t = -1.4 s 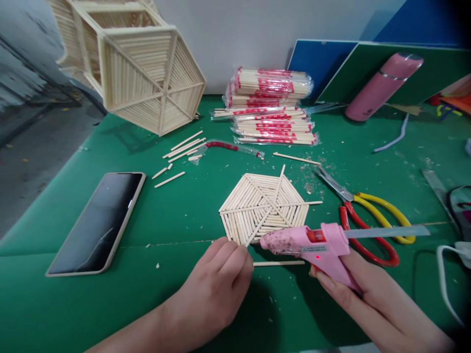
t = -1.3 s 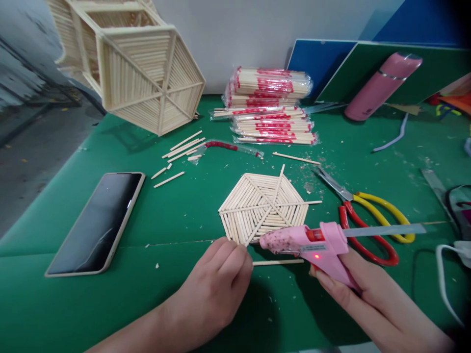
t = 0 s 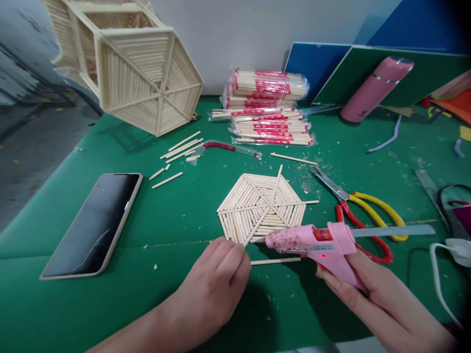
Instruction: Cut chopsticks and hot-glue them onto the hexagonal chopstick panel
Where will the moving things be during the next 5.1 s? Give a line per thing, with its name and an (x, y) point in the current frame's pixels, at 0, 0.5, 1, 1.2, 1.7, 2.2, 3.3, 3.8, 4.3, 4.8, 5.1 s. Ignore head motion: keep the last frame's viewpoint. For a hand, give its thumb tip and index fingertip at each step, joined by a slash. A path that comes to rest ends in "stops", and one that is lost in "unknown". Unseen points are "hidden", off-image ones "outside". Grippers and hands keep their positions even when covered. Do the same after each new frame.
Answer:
pink hot glue gun: (322, 244) (327, 247) (320, 245) (329, 246) (330, 247) (345, 252) (343, 251) (362, 254) (375, 257) (391, 259) (385, 260)
right hand: (326, 279)/(315, 265) (334, 284)/(320, 264) (327, 281)/(317, 273) (335, 283)/(323, 266) (340, 284)/(330, 280) (353, 293)/(340, 275) (352, 288)/(347, 290) (370, 297)/(359, 282) (384, 305)/(373, 273) (396, 309)/(382, 275) (396, 314)/(379, 278)

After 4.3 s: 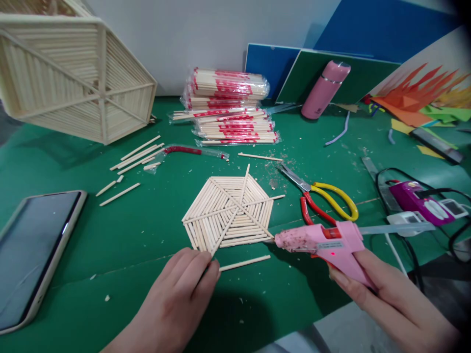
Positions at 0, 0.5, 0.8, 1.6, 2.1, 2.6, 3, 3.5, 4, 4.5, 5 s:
pink hot glue gun: (330, 242) (342, 242) (338, 244) (369, 180) (341, 177) stops
cut chopstick piece: (244, 263) (244, 263) (244, 263) (244, 263) (244, 263) (242, 268) (244, 257) (240, 250) (239, 248) (247, 246) (245, 245)
left hand: (212, 280)/(222, 269) (213, 280)/(222, 269) (213, 278)/(223, 268) (209, 277)/(221, 269) (213, 280)/(223, 279) (222, 277)/(229, 277) (214, 270)/(219, 264) (218, 259)/(221, 260) (217, 261)/(221, 258) (218, 259)/(222, 257) (218, 261)/(224, 253)
right hand: (340, 285)/(332, 257) (349, 286)/(339, 257) (350, 290)/(337, 260) (359, 200)/(356, 197) (333, 197)/(338, 186) (252, 267)/(247, 269) (254, 255)/(250, 259) (249, 251)/(246, 255) (248, 249)/(245, 252) (271, 247)/(272, 235) (275, 243)/(271, 236)

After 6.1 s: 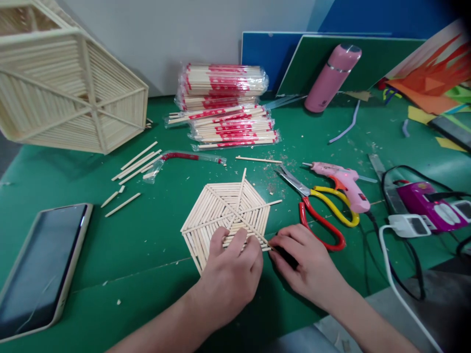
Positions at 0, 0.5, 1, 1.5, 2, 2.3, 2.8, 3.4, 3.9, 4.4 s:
cut chopstick piece: (263, 249) (265, 249) (265, 248) (264, 248) (243, 254) stops
left hand: (254, 257)/(260, 248) (262, 258)/(262, 251) (261, 259)/(264, 249) (257, 257)/(259, 245) (210, 270)/(210, 265) (213, 265)/(218, 259) (210, 268)/(218, 264) (211, 265)/(215, 272) (211, 266)/(213, 272) (211, 258)/(217, 262)

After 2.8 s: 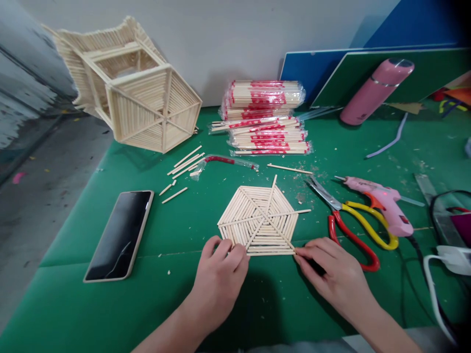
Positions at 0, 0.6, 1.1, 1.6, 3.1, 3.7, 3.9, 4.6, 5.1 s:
left hand: (240, 258)/(247, 257) (242, 256)/(245, 263) (242, 257)/(243, 263) (245, 249)/(248, 254) (263, 250)/(266, 224) (260, 252)/(261, 223) stops
right hand: (302, 258)/(295, 255) (301, 257)/(294, 254) (301, 255)/(295, 256) (299, 257)/(294, 255) (279, 248)/(277, 212) (270, 243)/(269, 244) (267, 244)/(268, 247) (267, 246)/(270, 251) (268, 246)/(272, 250)

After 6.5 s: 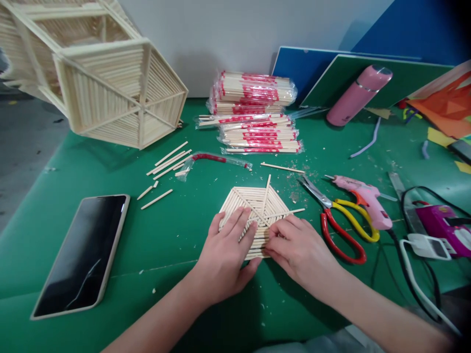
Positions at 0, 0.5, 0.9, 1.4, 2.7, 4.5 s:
left hand: (258, 257)/(259, 227) (258, 255)/(259, 227) (258, 257)/(259, 228) (259, 257)/(259, 227) (244, 257)/(256, 233) (244, 259)/(257, 234)
right hand: (268, 247)/(270, 251) (270, 246)/(271, 253) (268, 247)/(271, 252) (269, 250)/(271, 256) (277, 255)/(276, 256) unknown

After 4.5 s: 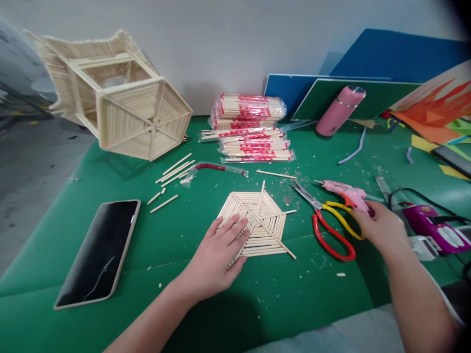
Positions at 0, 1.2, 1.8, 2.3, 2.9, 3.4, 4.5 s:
pink hot glue gun: hidden (304, 249) (303, 247) (304, 246) (300, 241) (294, 242) (294, 241)

